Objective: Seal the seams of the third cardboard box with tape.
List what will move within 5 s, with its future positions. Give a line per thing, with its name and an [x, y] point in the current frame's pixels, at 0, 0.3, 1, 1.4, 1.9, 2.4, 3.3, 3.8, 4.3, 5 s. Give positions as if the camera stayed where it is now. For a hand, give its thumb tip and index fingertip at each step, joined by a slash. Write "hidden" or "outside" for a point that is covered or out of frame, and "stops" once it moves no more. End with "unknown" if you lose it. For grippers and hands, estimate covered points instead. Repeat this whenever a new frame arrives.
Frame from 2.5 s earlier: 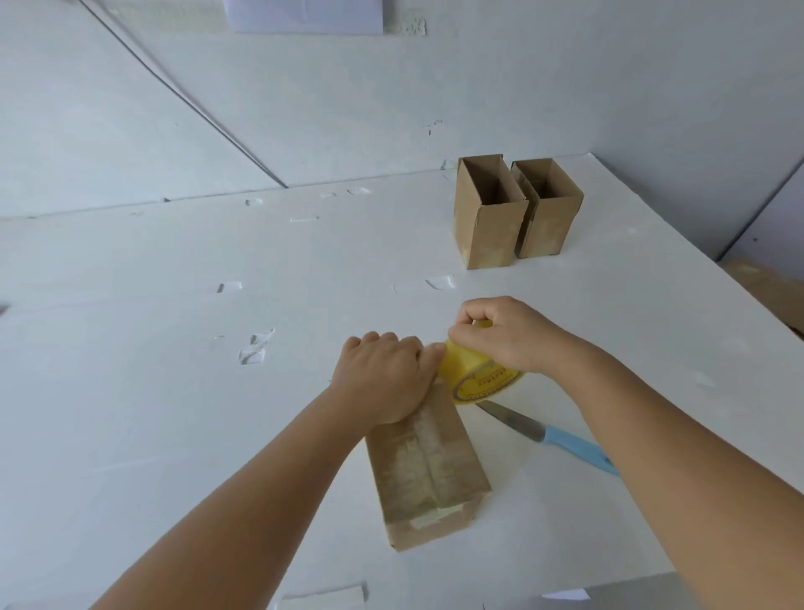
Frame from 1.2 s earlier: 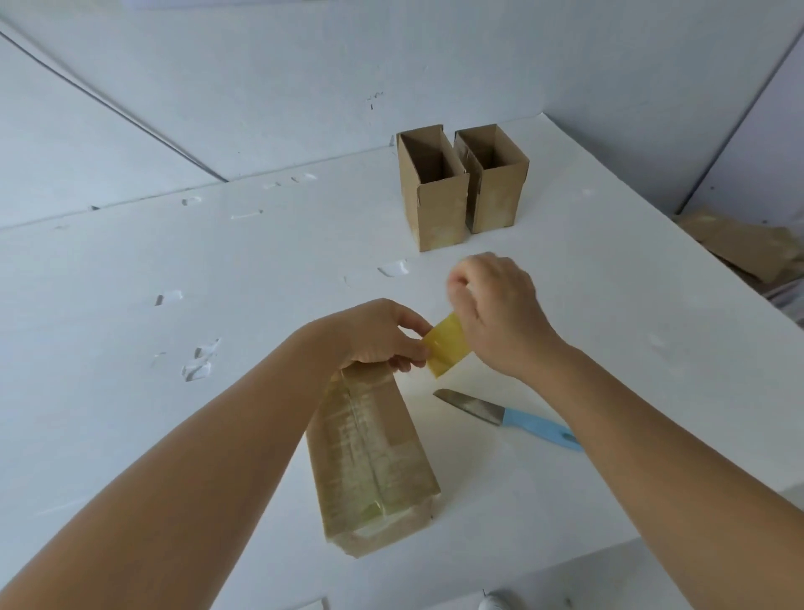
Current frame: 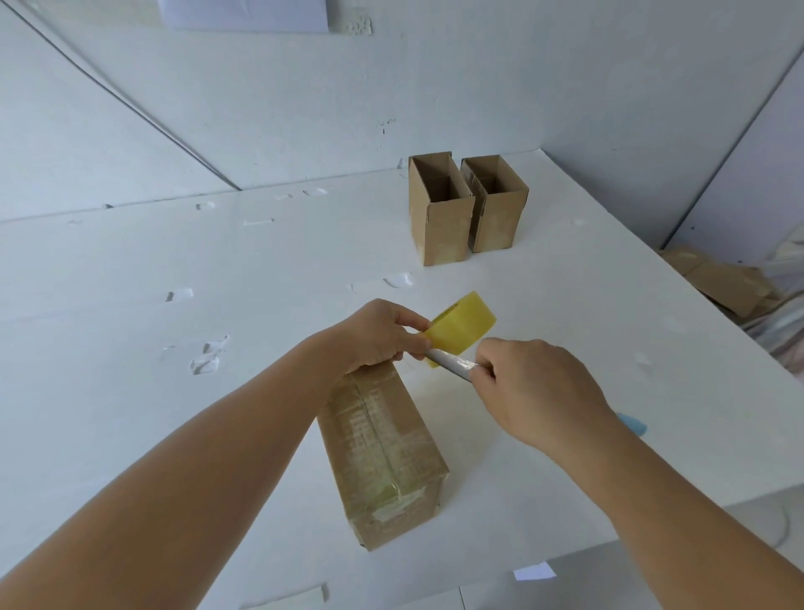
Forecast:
taped brown cardboard box: [381, 450] [382, 451] [385, 443] [388, 438] [381, 441] [378, 452] [370, 460] [377, 458] [354, 413] [363, 423]
yellow tape roll: [459, 327] [460, 325] [451, 309] [427, 281] [361, 268] [360, 279] [349, 277] [306, 276] [328, 240] [392, 316]
knife with blue handle: [534, 390] [520, 382] [479, 428] stops
left hand: [429, 343]/[435, 331] [429, 344]/[435, 331] [429, 334]/[431, 325] [415, 307]/[420, 302] [352, 303]/[354, 291] [353, 317]/[352, 304] [344, 316]/[340, 302] [313, 319]/[313, 304] [326, 281]/[325, 267] [350, 371]/[348, 378]
right hand: [475, 355]/[491, 372] [465, 355]/[466, 364] [414, 343]/[414, 378] [397, 357]/[394, 378] [394, 360]/[400, 388] [365, 389]/[375, 341] [350, 393]/[349, 345] [379, 369]/[394, 338] [362, 332]/[351, 311] [433, 273]/[401, 253]

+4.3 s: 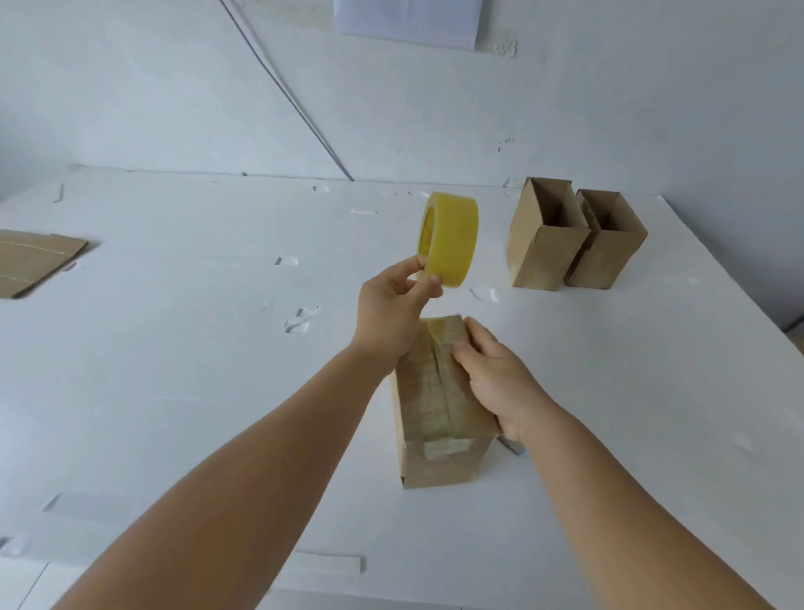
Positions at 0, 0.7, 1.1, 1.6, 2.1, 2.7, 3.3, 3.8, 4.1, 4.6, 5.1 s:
taped brown cardboard box: [442, 402] [448, 414] [448, 414] [448, 414] [448, 414] [448, 414] [444, 409] [444, 420] [445, 424] [442, 412] [437, 400]
yellow tape roll: [448, 239] [504, 321] [524, 358] [568, 398] [560, 407] [544, 418] [537, 423] [530, 424] [532, 426] [531, 423] [520, 420]
left hand: [437, 276]/[438, 263] [446, 363]/[443, 368] [420, 386]/[416, 393] [389, 404]/[380, 398] [385, 411]/[375, 397] [386, 417]/[376, 405] [405, 418]/[373, 415] [431, 453]/[396, 383] [412, 430]/[419, 402] [488, 439]/[499, 383] [510, 425]/[496, 382]
right hand: [457, 331]/[448, 309] [573, 288]/[527, 265] [541, 303]/[537, 314] [535, 368]/[547, 366] [528, 377]/[546, 377] [522, 390]/[533, 389] [515, 396]/[522, 395] [502, 391]/[517, 395] [499, 392]/[515, 393] [498, 390]/[512, 393] [511, 369]/[516, 384]

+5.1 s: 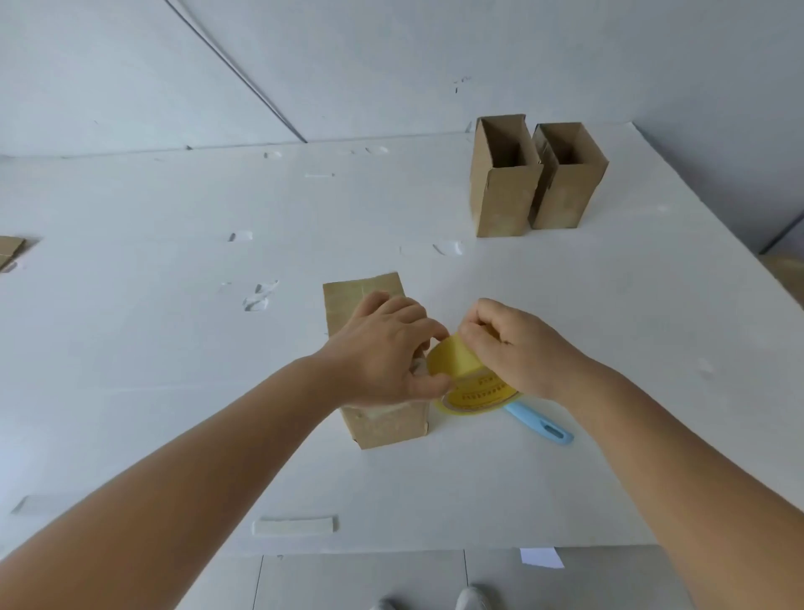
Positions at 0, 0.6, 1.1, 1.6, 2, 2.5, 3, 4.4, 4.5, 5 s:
taped brown cardboard box: [377, 362] [382, 366] [392, 391] [389, 394] stops
yellow tape roll: [472, 372] [499, 373] [504, 336] [508, 332] [500, 318] [512, 306] [512, 291] [513, 284] [514, 286] [495, 256]
knife with blue handle: [511, 407] [511, 407] [511, 407] [511, 407] [511, 407] [511, 407] [522, 399] [528, 403] [534, 409] [534, 409]
left hand: [457, 378]/[449, 337] [475, 347]/[465, 338] [484, 351]/[490, 343] [485, 355]/[494, 335] [482, 335]/[482, 326] [484, 332]/[482, 315] [482, 326]/[477, 308] [487, 315]/[479, 299] [488, 316]/[481, 299] [478, 287]/[469, 273]
right hand: [460, 322]/[466, 337] [484, 331]/[482, 342] [481, 292]/[485, 302] [479, 287]/[508, 315] [472, 275]/[479, 287] [527, 338]/[539, 327] [510, 390]/[504, 388] [499, 392]/[505, 382] [481, 362]/[484, 368] [439, 346]/[446, 370]

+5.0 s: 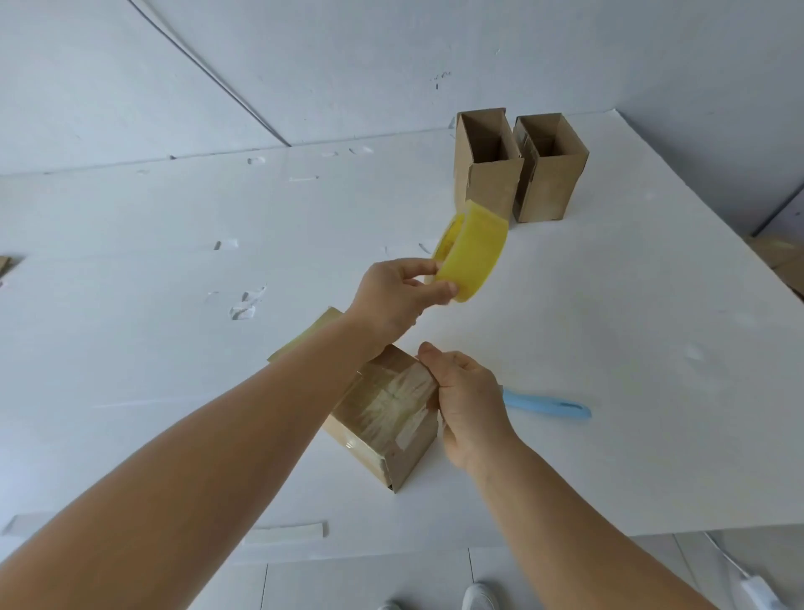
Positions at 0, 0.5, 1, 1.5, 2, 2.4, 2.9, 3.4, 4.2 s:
taped brown cardboard box: [368, 400] [371, 404] [372, 402] [365, 407] [373, 419] [373, 419] [369, 412] [363, 412] [351, 420]
yellow tape roll: [470, 252] [373, 261] [376, 252] [382, 259] [407, 273] [431, 284] [492, 317] [519, 343] [519, 343]
left hand: [456, 284]/[448, 270] [366, 314]/[369, 297] [373, 307]/[373, 286] [375, 309]/[373, 290] [390, 335]/[390, 301] [409, 305]/[386, 297] [426, 411]/[418, 361] [420, 421]/[427, 362] [346, 396]/[308, 326]
right hand: [419, 346]/[427, 370] [409, 358]/[398, 370] [445, 345]/[409, 341] [433, 368]/[405, 354] [405, 299]/[398, 299] [415, 289]/[419, 301] [485, 328]/[482, 324] [409, 394]/[389, 345] [376, 389]/[364, 332]

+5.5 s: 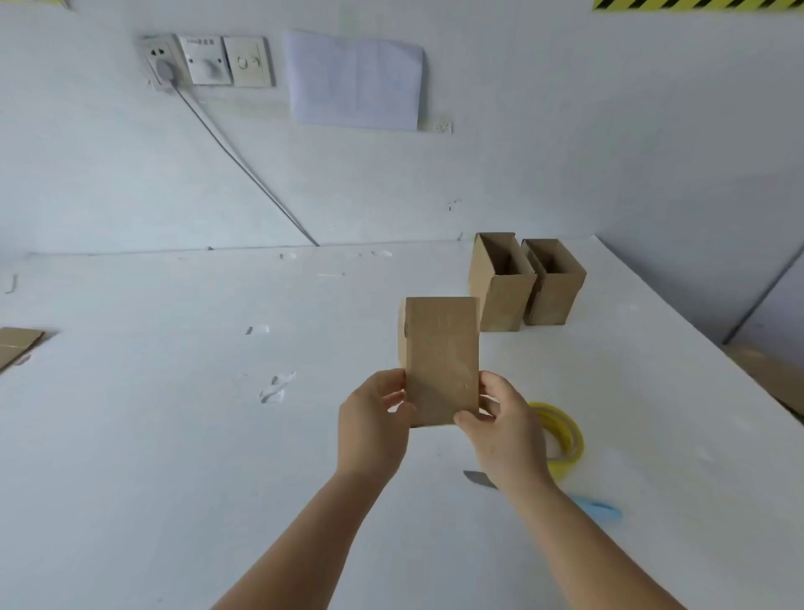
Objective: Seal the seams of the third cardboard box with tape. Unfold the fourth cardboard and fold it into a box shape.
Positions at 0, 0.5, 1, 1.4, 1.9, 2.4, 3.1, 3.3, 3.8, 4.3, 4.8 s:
taped brown cardboard box: [440, 361] [455, 304] [448, 289] stops
foldable brown cardboard carton: [14, 345] [14, 345] [14, 345] [14, 345] [14, 345] [14, 345] [14, 345] [14, 345] [14, 345] [14, 345] outside
left hand: [402, 406]/[419, 375] [422, 338]/[433, 324] [429, 321]/[431, 315] [431, 315]/[433, 312] [431, 336]/[427, 324] [342, 396]/[333, 367] outside outside outside outside outside
right hand: [460, 416]/[461, 385] [479, 343]/[483, 320] [465, 331]/[476, 310] [464, 325]/[479, 306] [450, 343]/[459, 323] [369, 396]/[378, 360] outside outside outside outside outside

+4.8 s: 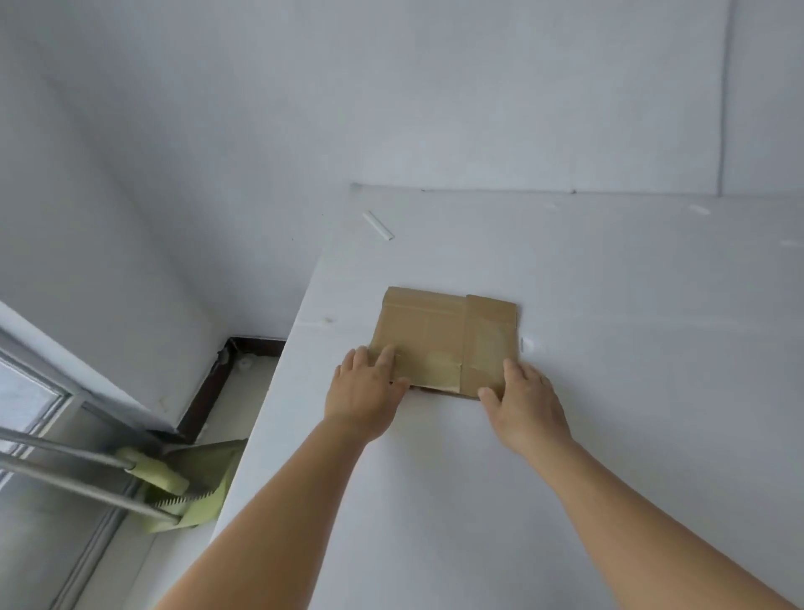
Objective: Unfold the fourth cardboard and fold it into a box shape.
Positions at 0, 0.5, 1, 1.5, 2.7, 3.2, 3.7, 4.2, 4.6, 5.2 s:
foldable brown cardboard carton: [445, 342] [494, 356] outside outside outside outside outside outside outside outside
left hand: [404, 370]/[389, 338] [452, 398]/[438, 354] outside/[789, 502] outside outside outside outside outside outside outside
right hand: [484, 382]/[510, 356] [547, 417]/[578, 380] outside outside outside outside outside outside outside outside

